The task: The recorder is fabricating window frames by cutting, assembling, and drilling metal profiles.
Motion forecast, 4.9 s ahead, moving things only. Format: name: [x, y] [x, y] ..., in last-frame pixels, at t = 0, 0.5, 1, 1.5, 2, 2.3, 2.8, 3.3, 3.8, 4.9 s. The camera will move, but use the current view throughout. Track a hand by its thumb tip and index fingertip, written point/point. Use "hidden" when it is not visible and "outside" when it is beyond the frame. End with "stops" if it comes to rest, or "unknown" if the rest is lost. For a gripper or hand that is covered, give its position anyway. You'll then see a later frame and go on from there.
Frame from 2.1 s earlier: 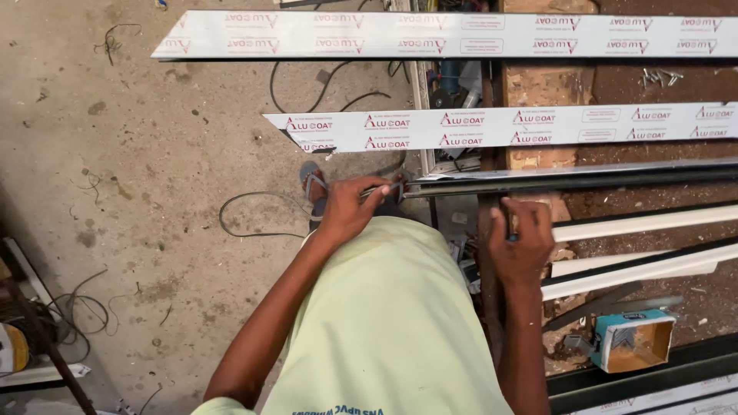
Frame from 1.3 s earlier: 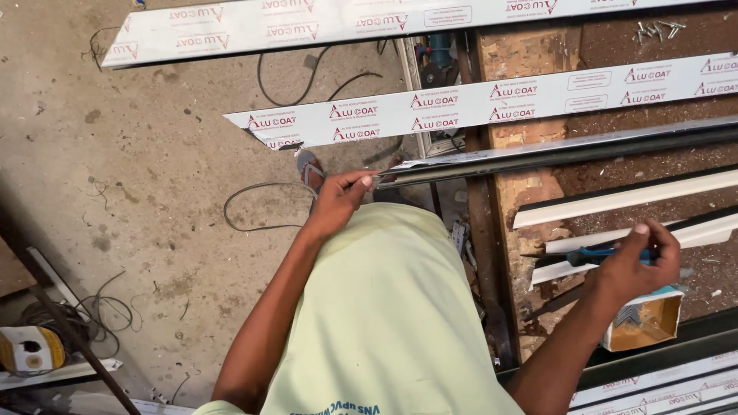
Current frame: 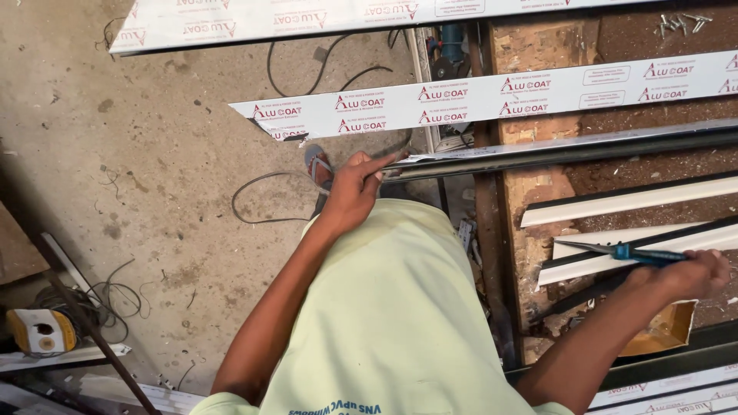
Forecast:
blue-handled needle-nose pliers: [625, 252] [624, 233] stops
black metal profile with white protective film: [559, 151] [562, 154] [556, 156] [569, 156] [572, 156] [586, 159] [590, 160] [618, 156] [624, 156] [616, 160]
long gray sealing strip: [259, 180] [258, 184] [248, 188] [254, 186] [253, 187] [255, 198] [265, 196] [285, 182] [291, 180] [529, 161]
left hand: [380, 175]/[395, 156] [382, 176]/[396, 153] [378, 178]/[370, 170] [378, 177]/[375, 168] [380, 178]/[381, 166] [403, 200]/[400, 167] [400, 194]/[397, 170] [413, 188]/[408, 169] [410, 189]/[407, 171] [442, 175]/[428, 167]
right hand: [706, 259]/[715, 261] [535, 183]/[550, 163] [418, 178]/[419, 159] [421, 182]/[424, 161] [411, 177]/[413, 165] [413, 175]/[422, 171] [590, 154]/[606, 152] [426, 172]/[441, 169] [510, 171]/[524, 164] [496, 179]/[527, 162]

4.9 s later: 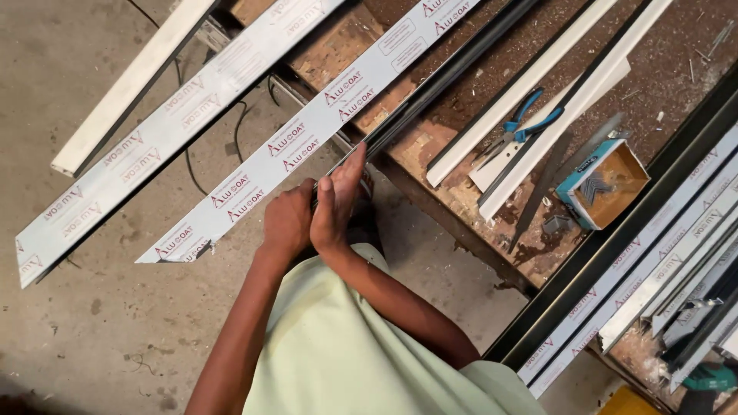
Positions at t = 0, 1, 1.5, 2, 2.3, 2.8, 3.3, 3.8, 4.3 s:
black metal profile with white protective film: [427, 95] [446, 89] [455, 78] [468, 60] [461, 71] [481, 67] [420, 102] [379, 145] [376, 149]
long gray sealing strip: [369, 141] [349, 176] [340, 182] [391, 128] [343, 179] [337, 194] [258, 316] outside outside
left hand: [324, 194]/[312, 195] [334, 208]/[321, 193] [326, 210]/[315, 200] [327, 209]/[319, 185] [332, 208]/[314, 196] [332, 223]/[322, 201] [191, 375]/[184, 371] outside outside
right hand: [328, 181]/[361, 144] [423, 9]/[473, 8] [320, 167]/[377, 139] [327, 147]/[392, 123] [389, 80]/[446, 65] [343, 111]/[387, 68] [305, 209]/[307, 187] [297, 214]/[301, 191] [287, 219]/[287, 199]

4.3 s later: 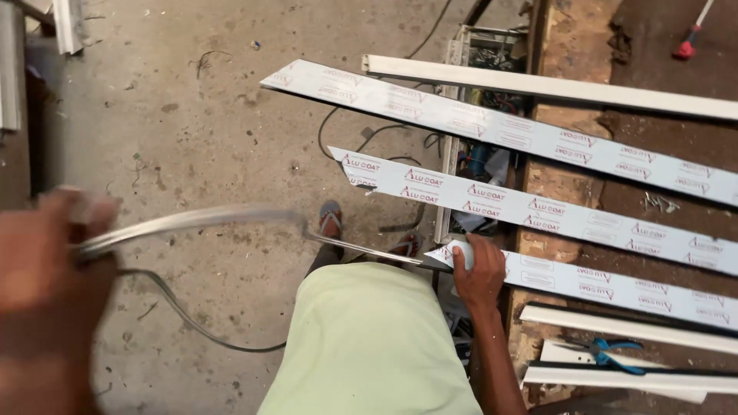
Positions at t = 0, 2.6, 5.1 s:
black metal profile with white protective film: [588, 285] [428, 265] [428, 265]
long gray sealing strip: [173, 221] [418, 212] [307, 215]
left hand: [99, 230]/[92, 231] [322, 340]/[319, 331] outside/[425, 381]
right hand: [456, 245]/[468, 235] [454, 224]/[438, 218] unknown

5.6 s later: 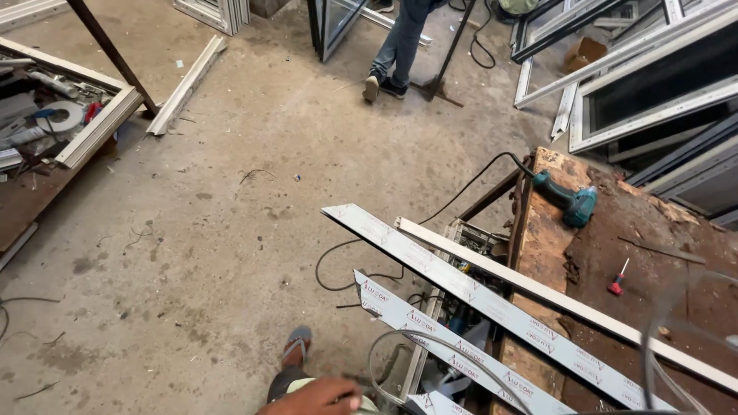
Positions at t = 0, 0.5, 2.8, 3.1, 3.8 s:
black metal profile with white protective film: [441, 405] [441, 405] [441, 405] [451, 413] outside
long gray sealing strip: [423, 340] [518, 361] [211, 330] stops
left hand: [357, 391]/[355, 393] [336, 403]/[330, 406] [387, 379]/[390, 357] [371, 405]/[371, 397] outside/[455, 402]

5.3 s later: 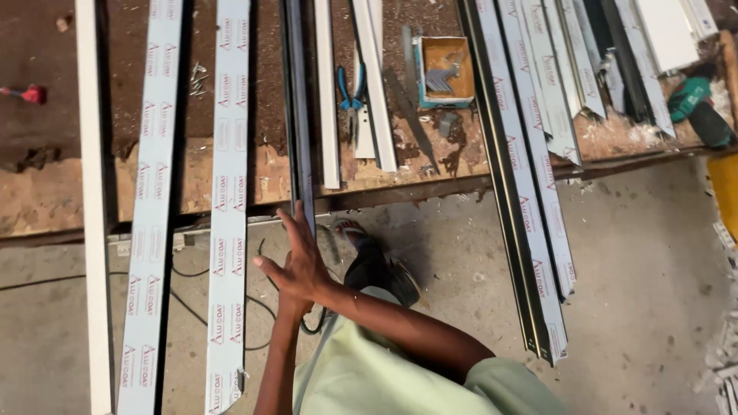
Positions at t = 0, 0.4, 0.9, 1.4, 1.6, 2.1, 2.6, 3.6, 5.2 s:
blue-handled needle-nose pliers: [351, 101] [351, 101] [351, 101] [351, 101] [351, 101] [363, 104] [360, 245] [333, 228] outside
black metal profile with white protective film: [300, 138] [295, 135] [299, 104] [298, 101] [300, 101] [301, 116] [296, 138] [285, 157] hidden
long gray sealing strip: [311, 330] [316, 330] [324, 337] [324, 287] [326, 291] [323, 289] [310, 294] [303, 387] hidden
left hand: [314, 262]/[304, 238] [320, 266]/[301, 239] [323, 263]/[305, 252] [320, 255]/[305, 245] [320, 251]/[305, 246] [309, 274]/[304, 266] [309, 281]/[302, 278] [309, 281]/[302, 274] unknown
right hand: [257, 262]/[283, 210] [251, 262]/[274, 208] [292, 189]/[305, 156] [392, 116]/[394, 93] [370, 98]/[346, 77] [365, 101]/[347, 93] [352, 264]/[330, 230] [333, 259]/[324, 228] outside

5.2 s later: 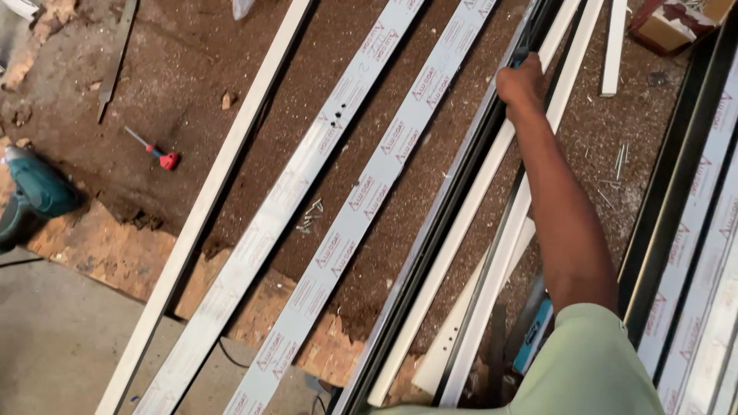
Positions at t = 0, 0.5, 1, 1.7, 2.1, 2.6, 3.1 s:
blue-handled needle-nose pliers: [519, 55] [524, 63] [380, 374] outside outside outside outside
black metal profile with white protective film: hidden hidden hidden [371, 351] [347, 383] [364, 367] [361, 377]
right hand: [508, 74]/[516, 62] [508, 85]/[516, 65] [379, 405]/[379, 356] outside outside outside outside

